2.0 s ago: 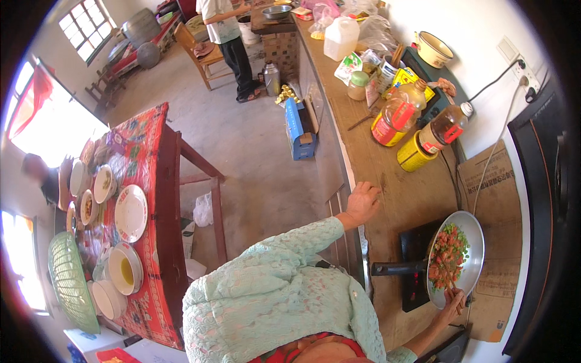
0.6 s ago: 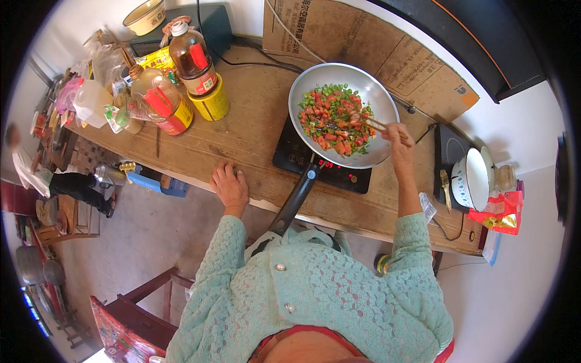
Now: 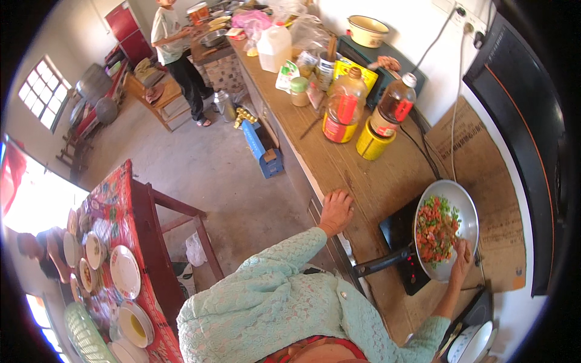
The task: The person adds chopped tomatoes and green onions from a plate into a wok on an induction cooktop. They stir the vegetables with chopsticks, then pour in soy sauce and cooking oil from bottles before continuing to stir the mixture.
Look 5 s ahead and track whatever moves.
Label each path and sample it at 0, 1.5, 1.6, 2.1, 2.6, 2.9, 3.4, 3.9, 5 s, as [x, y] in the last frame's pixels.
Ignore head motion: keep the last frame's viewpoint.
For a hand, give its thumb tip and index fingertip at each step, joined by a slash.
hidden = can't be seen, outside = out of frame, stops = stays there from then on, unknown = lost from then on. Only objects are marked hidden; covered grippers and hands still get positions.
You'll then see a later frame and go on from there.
pair of wooden chopsticks: [456, 243] [457, 234] [453, 239] [461, 262] [435, 251] [453, 268] [467, 250] [452, 224] [447, 243]
left hand: [352, 210]/[352, 200] [226, 190]/[220, 183] [267, 187]/[265, 178] [342, 216]/[344, 199] [340, 215]/[343, 199] stops
right hand: [464, 243]/[458, 243] [466, 236]/[462, 234] [461, 239]/[456, 235] [474, 273]/[467, 273] [441, 264]/[437, 261] [464, 278]/[460, 276] [479, 262]/[474, 260] [460, 227]/[453, 227] [454, 252]/[449, 252]

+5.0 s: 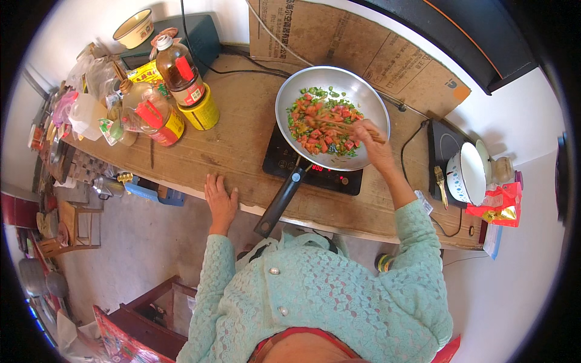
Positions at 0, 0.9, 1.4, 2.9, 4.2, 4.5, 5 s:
pair of wooden chopsticks: [343, 126] [348, 129] [349, 139] [325, 134] [367, 127] [329, 126] [366, 130]
right hand: [358, 128]/[354, 131] [366, 129]/[359, 132] [366, 140]/[359, 141] [339, 130]/[333, 134] [372, 129]/[369, 130] [332, 132]/[333, 132] [383, 128]/[377, 135]

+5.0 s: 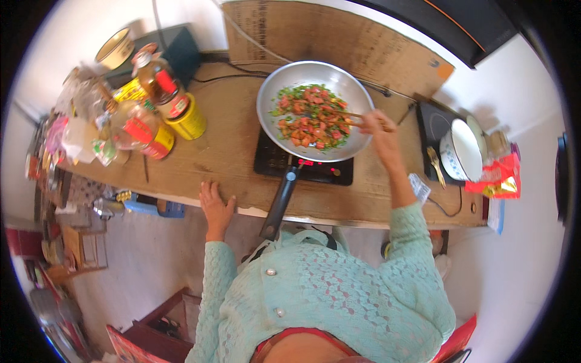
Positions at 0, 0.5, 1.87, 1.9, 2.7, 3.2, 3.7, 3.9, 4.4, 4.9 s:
pair of wooden chopsticks: [352, 119] [322, 115] [338, 99] [345, 101] [335, 86] [334, 80] [323, 98] [317, 114] [353, 117] [335, 125]
left hand: [232, 198]/[216, 183] [236, 197]/[218, 183] [235, 197]/[215, 184] [231, 199]/[211, 186] [248, 190]/[225, 176] unknown
right hand: [368, 115]/[363, 123] [328, 122]/[325, 123] [369, 92]/[364, 96] [370, 92]/[366, 95] [360, 83]/[356, 83] [340, 79]/[339, 80] [333, 95]/[329, 95] [319, 115]/[318, 118] [373, 112]/[368, 119] [352, 122]/[349, 127]

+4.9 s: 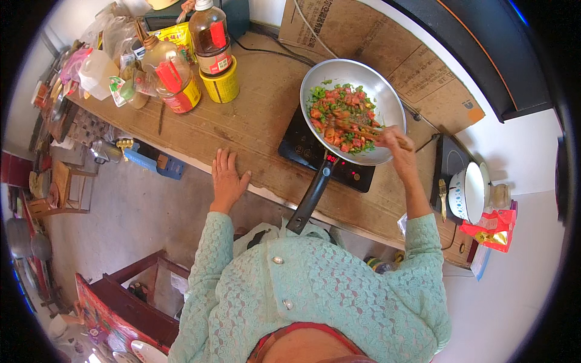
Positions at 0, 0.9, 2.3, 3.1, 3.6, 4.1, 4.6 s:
pair of wooden chopsticks: [369, 132] [378, 134] [382, 107] [361, 100] [364, 123] [371, 114] [378, 120]
left hand: [248, 173]/[234, 154] [247, 173]/[233, 153] [267, 168]/[252, 146] [263, 167]/[247, 146] [249, 173]/[234, 154] [248, 174]/[233, 154] unknown
right hand: [387, 133]/[382, 137] [395, 140]/[390, 145] [388, 110]/[381, 110] [365, 89]/[361, 99] [368, 129]/[366, 134] [387, 116]/[381, 120] [396, 118]/[389, 123]

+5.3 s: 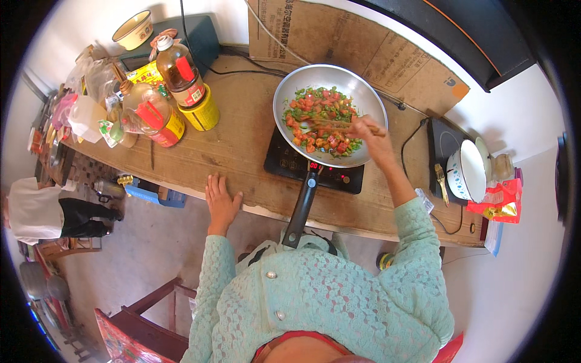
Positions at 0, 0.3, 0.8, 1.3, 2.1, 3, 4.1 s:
pair of wooden chopsticks: [338, 126] [357, 99] [331, 107] [333, 106] [345, 94] [357, 121] [354, 133]
right hand: [358, 122]/[352, 129] [372, 99]/[368, 103] [348, 102]/[341, 107] [342, 101]/[343, 106] [358, 89]/[360, 96] [360, 115]/[358, 123] [367, 128]/[369, 131]

